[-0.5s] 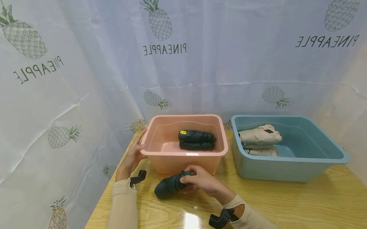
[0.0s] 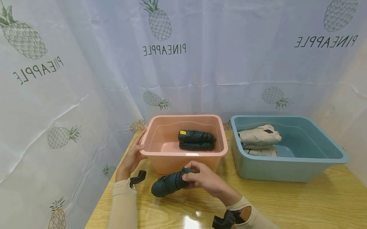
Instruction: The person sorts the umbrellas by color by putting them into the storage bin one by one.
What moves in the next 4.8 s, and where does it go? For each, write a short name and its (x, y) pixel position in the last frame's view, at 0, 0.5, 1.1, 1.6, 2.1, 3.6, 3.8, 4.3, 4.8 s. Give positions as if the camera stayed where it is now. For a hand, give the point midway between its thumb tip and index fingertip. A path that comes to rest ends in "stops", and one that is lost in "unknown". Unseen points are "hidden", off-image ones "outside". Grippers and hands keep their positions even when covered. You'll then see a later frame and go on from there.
dark green folded umbrella: (174, 182) (178, 173) (185, 166) (190, 153) (190, 141) (194, 126) (194, 128) (196, 149) (196, 149)
right hand: (183, 178) (192, 170) (203, 162) (211, 149) (207, 133) (203, 119) (204, 117) (207, 115) (206, 125)

